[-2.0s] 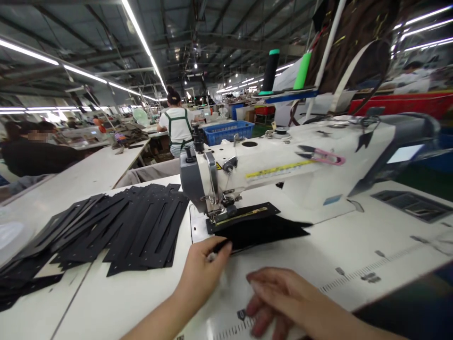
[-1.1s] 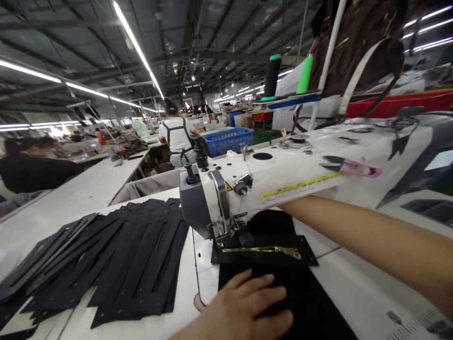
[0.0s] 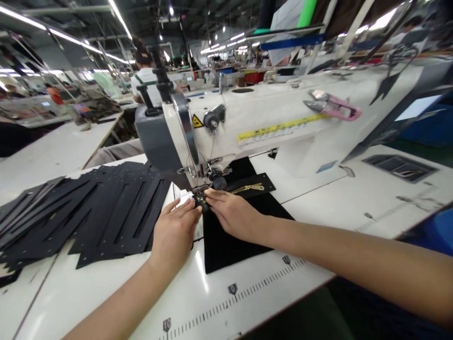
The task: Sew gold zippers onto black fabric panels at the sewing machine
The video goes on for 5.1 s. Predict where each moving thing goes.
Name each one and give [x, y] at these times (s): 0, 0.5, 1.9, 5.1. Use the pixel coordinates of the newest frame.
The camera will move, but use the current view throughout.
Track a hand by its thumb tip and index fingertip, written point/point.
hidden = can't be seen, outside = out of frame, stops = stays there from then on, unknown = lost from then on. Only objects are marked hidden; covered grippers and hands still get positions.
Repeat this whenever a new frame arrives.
left hand: [196, 213]/[202, 211] [197, 213]/[203, 211] [194, 207]/[199, 208] [222, 323]/[225, 283]

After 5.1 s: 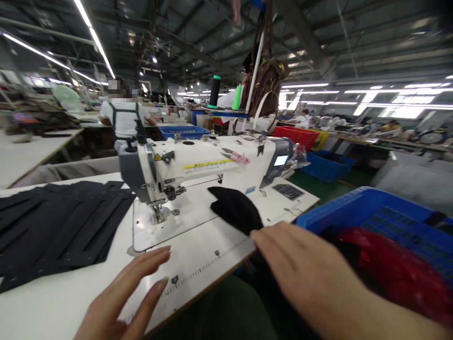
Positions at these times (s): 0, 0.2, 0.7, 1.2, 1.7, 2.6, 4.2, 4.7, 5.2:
black fabric panel with gold zipper: [239, 212] [187, 248] [187, 241] [256, 257] [201, 263] [200, 245] [196, 245] [195, 241] [197, 241]
black slotted trim strip: hidden hidden hidden hidden hidden hidden [139, 274] [134, 271] [163, 259]
left hand: [160, 288]/[166, 260] [156, 273]/[166, 255] [191, 279]/[193, 277] [203, 260]/[205, 244] [168, 307]/[175, 246] [184, 272]/[170, 224] [127, 307]/[152, 263] [112, 268]/[132, 254] [154, 243]/[163, 242]
right hand: [261, 251]/[243, 242] [197, 288]/[186, 282] [219, 245]/[217, 243] [223, 192]/[226, 200] [201, 221]/[202, 217] [201, 206]/[202, 201] [175, 241]/[164, 226] [176, 243]/[163, 227] [174, 245]/[161, 230]

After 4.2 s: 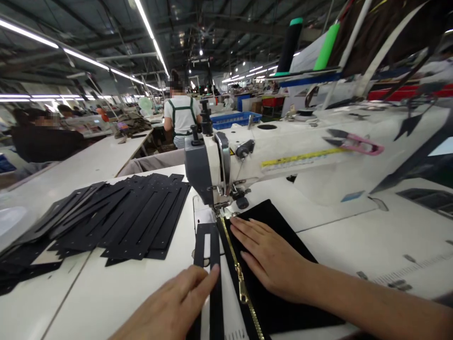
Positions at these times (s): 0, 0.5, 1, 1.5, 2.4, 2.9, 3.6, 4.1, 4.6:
black fabric panel with gold zipper: [275, 269] [272, 263] [276, 263] [276, 255] [275, 247] [268, 234] [266, 229] [268, 233] [268, 240]
black slotted trim strip: [208, 288] [203, 282] [234, 278] [237, 271] [235, 265] [230, 253] [230, 247] [233, 251] [233, 254]
left hand: [200, 325]/[221, 279] [181, 271]/[198, 257] [223, 254]/[229, 251] [217, 256]/[226, 245] [217, 250]/[226, 241] [218, 239]/[225, 232] [219, 234]/[226, 227] [219, 231]/[226, 228] [217, 229]/[223, 228]
right hand: [244, 254]/[229, 229] [244, 256]/[227, 230] [244, 259]/[225, 234] [243, 262]/[225, 231] [245, 261]/[225, 235] [244, 251]/[221, 228] [244, 247]/[220, 224] [243, 246]/[223, 225] [243, 239]/[223, 222]

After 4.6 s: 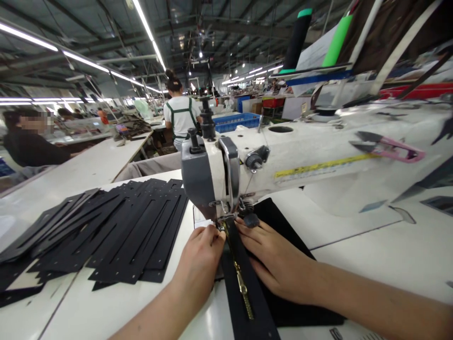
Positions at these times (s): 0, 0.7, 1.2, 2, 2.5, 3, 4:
black fabric panel with gold zipper: [282, 263] [286, 264] [278, 244] [269, 229] [268, 231] [269, 234] [265, 214]
black slotted trim strip: [241, 279] [237, 272] [234, 251] [229, 241] [231, 239] [228, 234] [226, 227]
left hand: [220, 246]/[227, 244] [232, 270]/[238, 264] [224, 250]/[232, 247] [211, 267]/[228, 243] [224, 259]/[236, 250] [225, 281]/[238, 273] [224, 244]/[228, 241]
right hand: [252, 261]/[228, 239] outside/[248, 316] [257, 296]/[243, 298] [234, 240]/[231, 244] [235, 225]/[236, 231] [257, 282]/[237, 276] [240, 231]/[235, 241]

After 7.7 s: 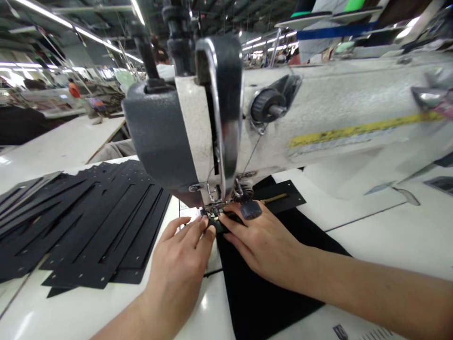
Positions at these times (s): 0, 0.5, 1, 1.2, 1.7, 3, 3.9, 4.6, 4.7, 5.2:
black fabric panel with gold zipper: [276, 269] [269, 258] [268, 254] [267, 254] [269, 277] [309, 309] [293, 281] [294, 279] [295, 283] [298, 286]
black slotted trim strip: [255, 206] [254, 201] [253, 198] [253, 198] [246, 292] [237, 305] [239, 297] [237, 293] [235, 295] [241, 291]
left hand: [209, 238]/[216, 232] [207, 229]/[214, 227] [208, 226]/[213, 226] [204, 226]/[212, 227] [200, 303]/[218, 281] [218, 327]/outside [207, 250]/[211, 248] [206, 254]/[213, 253] [208, 256]/[214, 256] [208, 252]/[215, 251]
right hand: [229, 232]/[220, 222] [227, 227]/[219, 218] [226, 225]/[217, 216] [232, 225]/[226, 207] outside [259, 220]/[254, 211] [270, 188]/[254, 185] [275, 203]/[263, 205] [277, 189]/[264, 194] [249, 208]/[247, 206]

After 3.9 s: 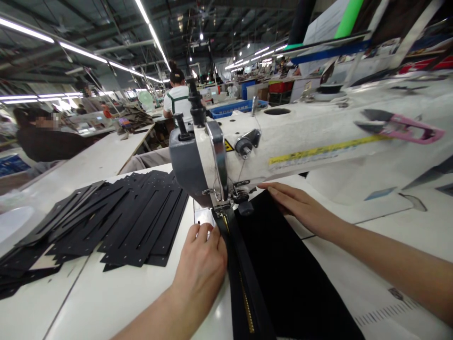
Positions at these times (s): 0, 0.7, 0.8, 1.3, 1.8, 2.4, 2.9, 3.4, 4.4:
black fabric panel with gold zipper: [287, 269] [288, 268] [289, 272] [290, 273] [284, 266] [280, 260] [275, 248] [278, 252] [274, 239]
black slotted trim strip: [242, 279] [241, 277] [239, 278] [243, 275] [242, 273] [243, 270] [240, 269] [240, 270] [237, 253]
left hand: [217, 242]/[221, 242] [217, 246]/[222, 246] [218, 248]/[223, 248] [218, 243]/[224, 244] [219, 243]/[229, 235] [217, 239]/[226, 232] [214, 251]/[229, 240] [221, 273]/[237, 258] [224, 259]/[234, 249]
right hand: [267, 193]/[256, 190] [274, 205]/[265, 208] [276, 194]/[265, 199] [251, 209]/[251, 208] [238, 238]/[226, 222] [238, 233]/[226, 223] [244, 256]/[235, 250] outside/[243, 300] [240, 249]/[229, 227]

